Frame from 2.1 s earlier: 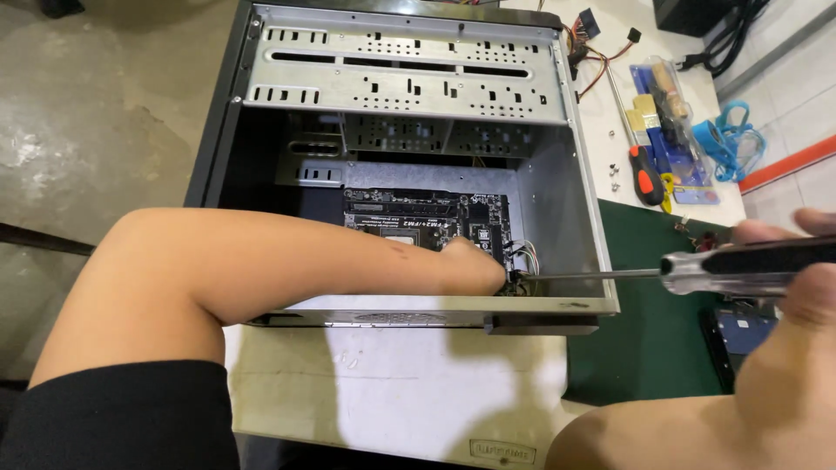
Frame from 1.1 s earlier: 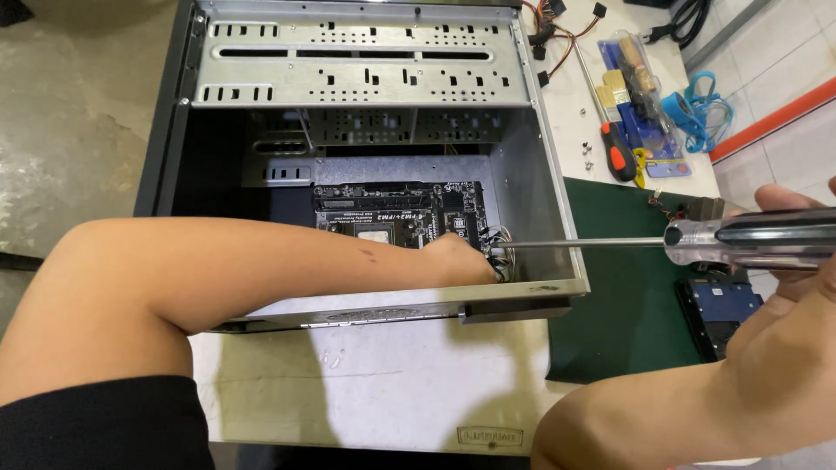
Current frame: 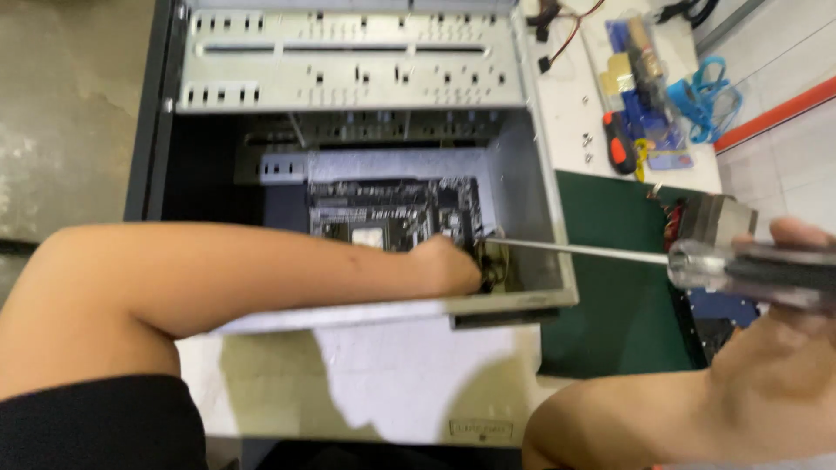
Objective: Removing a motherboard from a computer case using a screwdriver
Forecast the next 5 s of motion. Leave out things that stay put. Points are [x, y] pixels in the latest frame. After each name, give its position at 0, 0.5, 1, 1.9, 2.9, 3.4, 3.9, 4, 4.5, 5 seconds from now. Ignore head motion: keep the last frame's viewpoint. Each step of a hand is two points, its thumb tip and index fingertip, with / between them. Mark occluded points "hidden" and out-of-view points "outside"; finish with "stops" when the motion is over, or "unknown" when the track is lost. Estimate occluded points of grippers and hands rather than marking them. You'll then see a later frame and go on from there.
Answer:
long screwdriver with clear and black handle: [677, 261] [709, 329] [765, 198] outside outside outside [749, 182] [661, 207] [670, 277] [578, 232]
small silver screw: [485, 239] [483, 284] [584, 128] [677, 114] hidden hidden hidden hidden hidden hidden
left hand: [447, 286]/[435, 294] [444, 298]/[445, 307] [431, 223]/[427, 203] [660, 132]/[667, 113] [587, 143]/[593, 152] [636, 115]/[646, 122] [265, 336]/[266, 314] outside [299, 316]/[314, 299] [306, 295]/[331, 289]
right hand: outside/[807, 242] outside/[827, 397] outside outside outside outside outside [715, 223]/[736, 250] [718, 292]/[757, 326] [674, 201]/[656, 208]

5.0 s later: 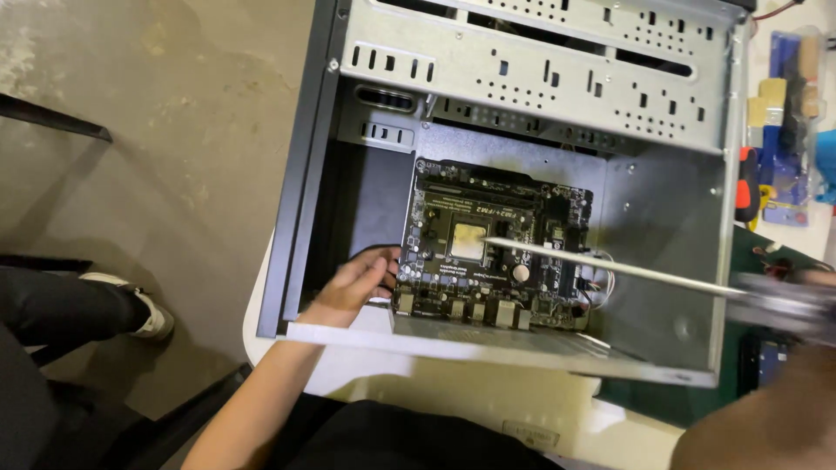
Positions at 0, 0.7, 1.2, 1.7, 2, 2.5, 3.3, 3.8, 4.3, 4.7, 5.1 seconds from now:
long screwdriver with clear and black handle: [725, 292] [525, 273] [520, 273] [518, 281] [515, 280] [514, 286] [480, 282] [447, 246] [468, 296] [436, 336] [466, 349]
left hand: [381, 258]/[398, 252] [374, 266]/[398, 260] [379, 270]/[400, 260] [385, 277]/[392, 257] [399, 281]/[398, 276] stops
right hand: outside/[832, 298] [552, 302]/[561, 250] [557, 317]/[594, 243] [556, 333]/[589, 257] [555, 338]/[585, 256] [546, 331]/[561, 269] [448, 349]/[542, 283] [478, 332]/[482, 293] [475, 346]/[481, 261] [452, 380]/[431, 279] [469, 400]/[445, 337]

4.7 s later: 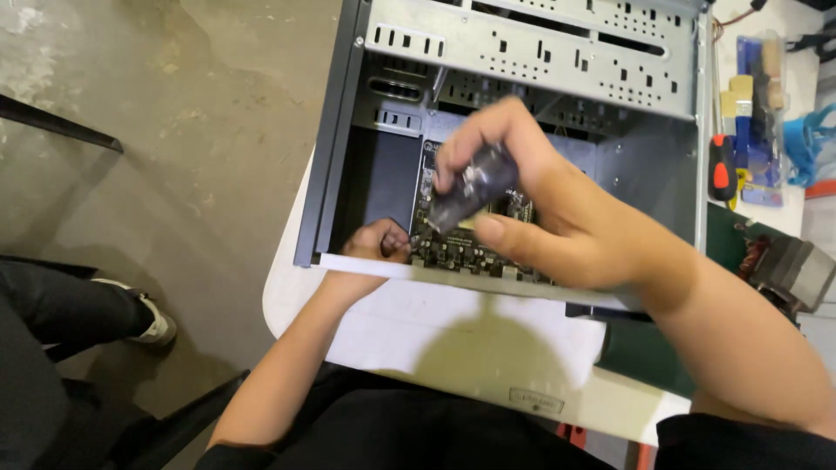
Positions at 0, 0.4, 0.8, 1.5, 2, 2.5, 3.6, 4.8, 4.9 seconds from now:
long screwdriver with clear and black handle: [464, 196] [485, 221] [462, 234] [496, 230] [495, 224] [485, 238] [490, 216] [499, 246] [509, 250]
left hand: [405, 252]/[404, 245] [404, 253]/[403, 247] [406, 252]/[407, 243] [398, 270]/[402, 241] [407, 271]/[411, 241] [401, 272]/[404, 243] [394, 271]/[398, 241] stops
right hand: [477, 226]/[459, 154] [488, 263]/[468, 212] [485, 269]/[467, 199] [567, 223]/[549, 225] [541, 220]/[536, 182] [540, 249]/[565, 194] [569, 221]/[568, 189] [558, 277]/[564, 206] [566, 284]/[574, 214]

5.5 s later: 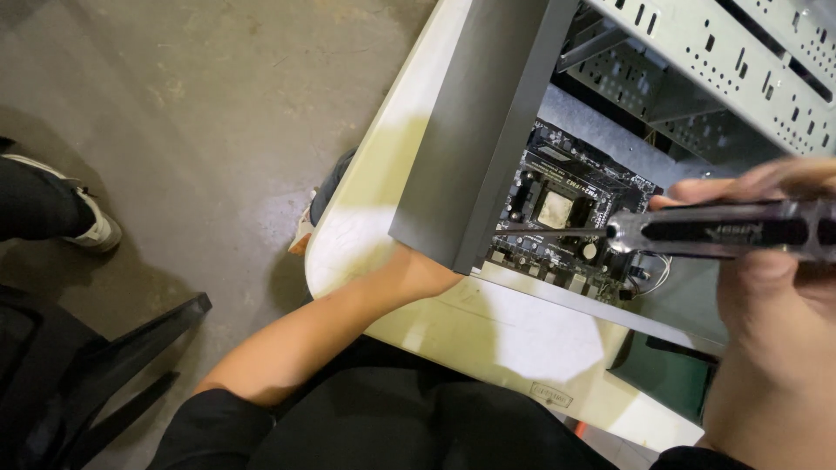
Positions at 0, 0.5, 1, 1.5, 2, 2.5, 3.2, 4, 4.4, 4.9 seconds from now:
long screwdriver with clear and black handle: [660, 231] [648, 260] [691, 249] [744, 236] [783, 234] [669, 306] [598, 351] [742, 359] stops
left hand: [465, 241]/[478, 205] [468, 239]/[482, 200] [469, 241]/[484, 202] [494, 274]/[498, 232] [498, 259]/[504, 239] [486, 269]/[485, 238] [493, 257]/[490, 253] [490, 272]/[477, 262] [483, 267]/[476, 263] [459, 270]/[460, 255]
right hand: [773, 265]/[763, 197] [798, 322]/[778, 321] unknown

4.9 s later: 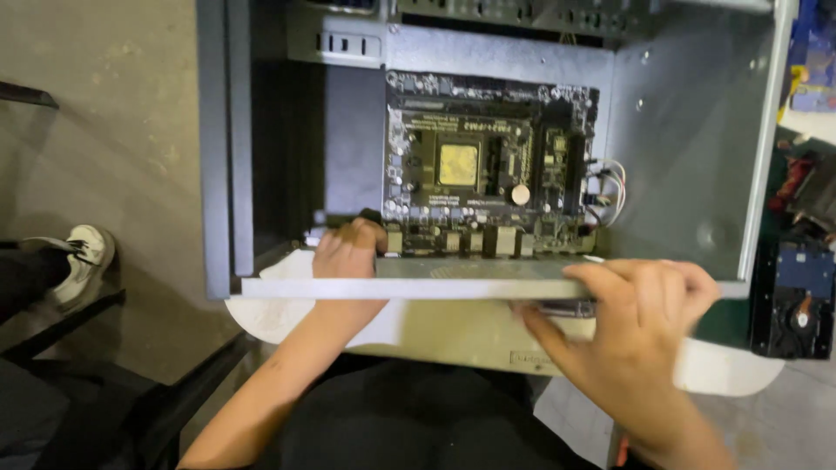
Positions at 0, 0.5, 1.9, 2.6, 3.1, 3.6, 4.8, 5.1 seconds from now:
black motherboard: [489, 166] [483, 170] [479, 148] [473, 139] [471, 137] [473, 141] [459, 145] [453, 143]
left hand: [383, 265]/[378, 250] [372, 264]/[384, 230] [396, 272]/[353, 232] [345, 211]/[359, 199] [357, 202]/[356, 196] [353, 204]/[361, 195] [343, 133]/[391, 128] [334, 136]/[377, 127]
right hand: [519, 306]/[573, 270] [513, 93]/[481, 48] [489, 74]/[498, 32] [486, 59]/outside [486, 62]/[474, 10] [489, 66]/[476, 13] [483, 71]/[484, 29] [483, 65]/[487, 13]

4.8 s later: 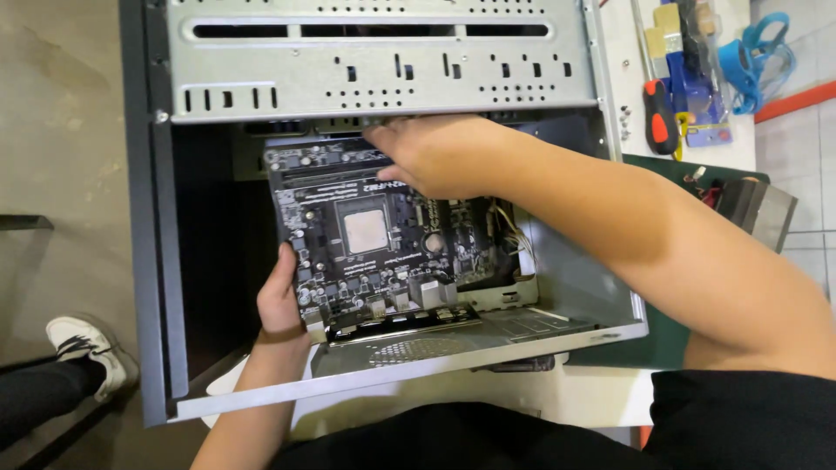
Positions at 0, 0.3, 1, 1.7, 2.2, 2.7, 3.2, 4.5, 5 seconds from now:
black motherboard: [389, 228] [384, 227] [382, 224] [406, 228] [424, 244] [443, 254] [458, 251] [667, 218] [783, 243]
left hand: [281, 239]/[327, 224] [275, 241]/[316, 224] [269, 238]/[317, 226] [276, 226]/[321, 217] [292, 221]/[330, 215] [298, 220]/[341, 213] [298, 222]/[350, 213] [271, 236]/[311, 205] [237, 224]/[279, 190]
right hand: [381, 178]/[382, 141] [378, 175]/[380, 130] [481, 185]/[494, 171] [519, 163]/[514, 161] [546, 149]/[479, 194] [590, 176]/[529, 189] [607, 171]/[541, 185] outside outside

